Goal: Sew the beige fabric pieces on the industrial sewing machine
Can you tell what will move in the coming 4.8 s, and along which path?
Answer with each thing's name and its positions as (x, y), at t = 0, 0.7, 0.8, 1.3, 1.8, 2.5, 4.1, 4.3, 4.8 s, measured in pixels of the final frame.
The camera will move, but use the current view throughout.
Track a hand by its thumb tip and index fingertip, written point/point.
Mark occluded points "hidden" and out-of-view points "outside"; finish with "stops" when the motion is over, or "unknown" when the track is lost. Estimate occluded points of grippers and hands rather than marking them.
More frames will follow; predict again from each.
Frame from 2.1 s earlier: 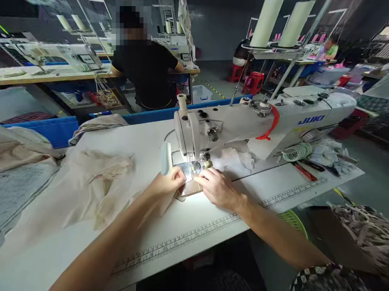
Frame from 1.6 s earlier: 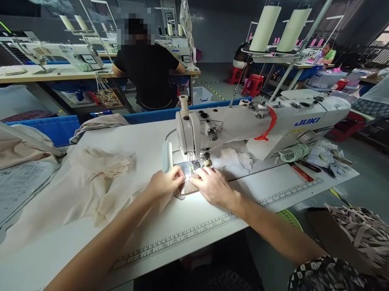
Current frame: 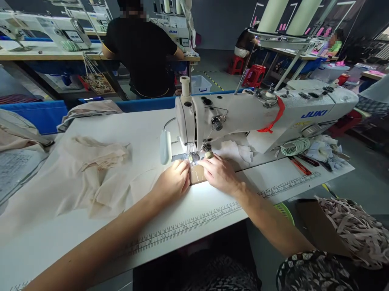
sheer beige sewn fabric piece: (151, 182) (146, 183) (147, 183) (147, 182) (145, 181) (156, 229) hidden hidden hidden
left hand: (188, 174)/(193, 167) (187, 174)/(195, 165) (186, 174)/(194, 165) (185, 173)/(194, 166) (184, 169)/(190, 162) (161, 203)/(155, 210) (194, 244)/(205, 229) (228, 164)/(232, 160) (223, 159)/(222, 164)
right hand: (207, 165)/(198, 167) (205, 154)/(205, 157) (203, 152)/(204, 157) (201, 153)/(204, 158) (206, 153)/(209, 160) (178, 248)/(171, 239) (237, 151)/(239, 152) (233, 156)/(234, 156) (235, 156)/(232, 157)

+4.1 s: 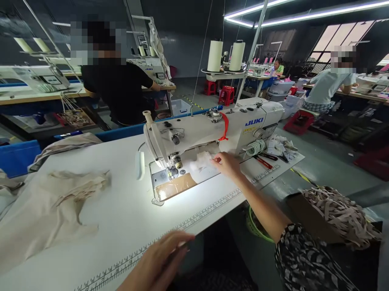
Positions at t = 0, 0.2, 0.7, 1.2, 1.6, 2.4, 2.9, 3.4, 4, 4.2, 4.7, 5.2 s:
sheer beige fabric panel: hidden hidden hidden (39, 217) (22, 240) (78, 232) (132, 213) (134, 211) (136, 212) (133, 210) (130, 207) (129, 201)
small pale fabric piece: (204, 162) (205, 162) (201, 163) (208, 160) (204, 161) (168, 191) (168, 190) (172, 188) (171, 188) (171, 187) (173, 184) (175, 178)
left hand: (177, 256)/(188, 238) (203, 172)/(206, 168) (199, 169)/(198, 173) (133, 199)/(134, 198) (85, 229)/(88, 225) (118, 195)/(118, 199) (164, 187)/(160, 189) (166, 186)/(162, 189) (166, 186)/(164, 189) (161, 184)/(166, 185) (166, 196)/(172, 186) (170, 189)/(175, 180)
right hand: (212, 159)/(214, 161) (210, 164)/(210, 165) (212, 165)/(209, 166) (214, 161)/(213, 162) (211, 162)/(210, 162) (166, 198)/(169, 192) (170, 195)/(171, 189) (177, 187)/(182, 190) (173, 194)/(171, 189) (172, 194)/(174, 190) (174, 186)/(176, 185) (181, 177)/(181, 178)

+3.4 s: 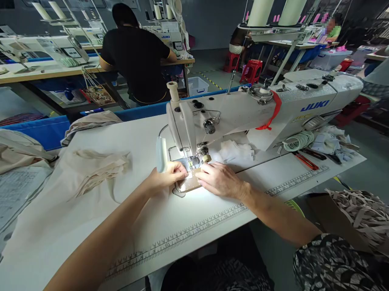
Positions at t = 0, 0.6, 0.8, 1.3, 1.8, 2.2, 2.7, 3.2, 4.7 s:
sheer beige fabric panel: (155, 198) (157, 198) (154, 197) (152, 194) (150, 188) (149, 188) (151, 187) (148, 185) (142, 238)
small pale fabric piece: (193, 178) (192, 178) (192, 177) (194, 174) (196, 168) (197, 166) (199, 162) (197, 165) (195, 181)
left hand: (187, 174)/(182, 177) (187, 174)/(184, 177) (182, 173)/(186, 174) (187, 186)/(193, 176) (190, 179)/(196, 169) (191, 180)/(198, 171) (189, 180)/(194, 172) (185, 173)/(191, 167) (120, 210)/(131, 206)
right hand: (199, 178)/(203, 180) (194, 184)/(191, 178) (193, 184)/(194, 180) (196, 176)/(196, 174) (203, 167)/(202, 167) (204, 160)/(205, 164) (203, 156)/(204, 160) (205, 156)/(209, 162) (201, 174)/(201, 180)

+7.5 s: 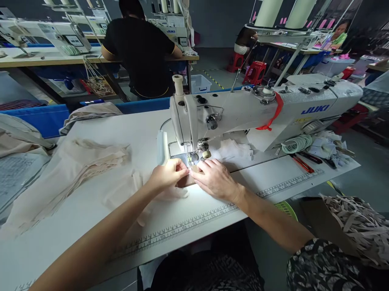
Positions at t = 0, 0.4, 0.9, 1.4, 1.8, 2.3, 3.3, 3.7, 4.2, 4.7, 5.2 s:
sheer beige fabric panel: (161, 194) (153, 198) (152, 186) (153, 184) (151, 184) (150, 184) (148, 223) (177, 277) hidden hidden hidden
sheer beige fabric panel: (130, 194) (131, 197) (131, 186) (133, 186) (131, 186) (132, 187) (109, 234) outside hidden hidden hidden
small pale fabric piece: (191, 172) (191, 171) (193, 164) (194, 163) (197, 161) (198, 161) (166, 212) (194, 260) hidden hidden hidden
right hand: (195, 177)/(193, 174) (195, 177)/(192, 174) (202, 166)/(198, 166) (202, 167)/(198, 167) (203, 154)/(204, 158) (203, 154)/(204, 160) (163, 254)/(158, 222) (193, 242)/(195, 249) (201, 252)/(199, 254) (233, 147)/(230, 150) (233, 149)/(232, 150)

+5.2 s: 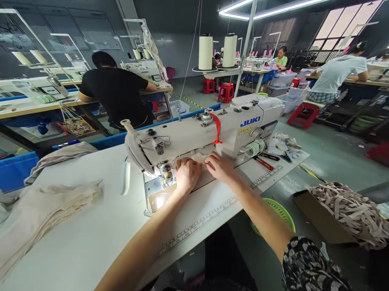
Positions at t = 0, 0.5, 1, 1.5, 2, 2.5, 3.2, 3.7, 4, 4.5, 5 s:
small pale fabric piece: (201, 159) (196, 168) (203, 164) (204, 165) (159, 202) (164, 197) (166, 193) (166, 195) (167, 192) (168, 190) (170, 184)
sheer beige fabric panel: hidden hidden outside outside (12, 282) (96, 235) (104, 228) (104, 230) (103, 224) (108, 212) (107, 205)
left hand: (197, 164)/(196, 166) (165, 194)/(166, 199) (81, 197)/(89, 196) (45, 200)/(54, 203) (139, 204)/(138, 207) (158, 193)/(156, 199) (160, 193)/(157, 198) (161, 192)/(158, 198) (156, 194)/(161, 195) (161, 202)/(169, 193) (160, 197)/(169, 188)
right hand: (205, 164)/(205, 165) (210, 167)/(207, 167) (211, 161)/(209, 160) (209, 161)/(207, 161) (157, 209)/(161, 203) (165, 204)/(167, 201) (171, 194)/(170, 195) (171, 197)/(166, 194) (170, 198)/(169, 197) (172, 193)/(168, 193) (177, 187)/(177, 191)

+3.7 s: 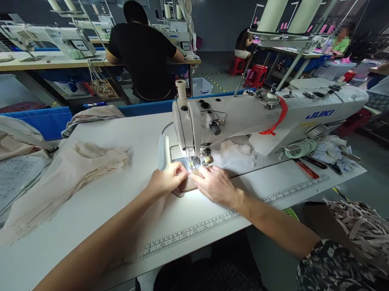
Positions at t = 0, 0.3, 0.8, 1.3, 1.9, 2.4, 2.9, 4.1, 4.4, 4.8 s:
small pale fabric piece: (191, 176) (191, 173) (194, 172) (195, 166) (197, 164) (197, 164) (194, 170) (178, 182) (183, 184) (185, 184)
sheer beige fabric panel: (155, 209) (157, 203) (159, 188) (154, 180) (156, 178) (159, 174) (148, 186) (108, 277) (64, 274) (83, 245)
sheer beige fabric panel: hidden hidden hidden hidden hidden hidden hidden hidden (59, 184) (68, 185)
left hand: (187, 172)/(183, 177) (184, 174)/(187, 175) (188, 183)/(195, 174) (187, 177)/(195, 170) (187, 178)/(194, 171) (187, 176)/(192, 168) (173, 166)/(174, 170) (139, 184)/(134, 194) (133, 193)/(130, 198) (110, 159)/(113, 163)
right hand: (197, 179)/(191, 175) (196, 180)/(193, 178) (199, 175)/(193, 174) (204, 171)/(201, 175) (204, 156)/(206, 162) (204, 156)/(207, 163) (201, 168)/(200, 175) (177, 181)/(171, 177) (189, 177)/(192, 185) (206, 177)/(208, 182)

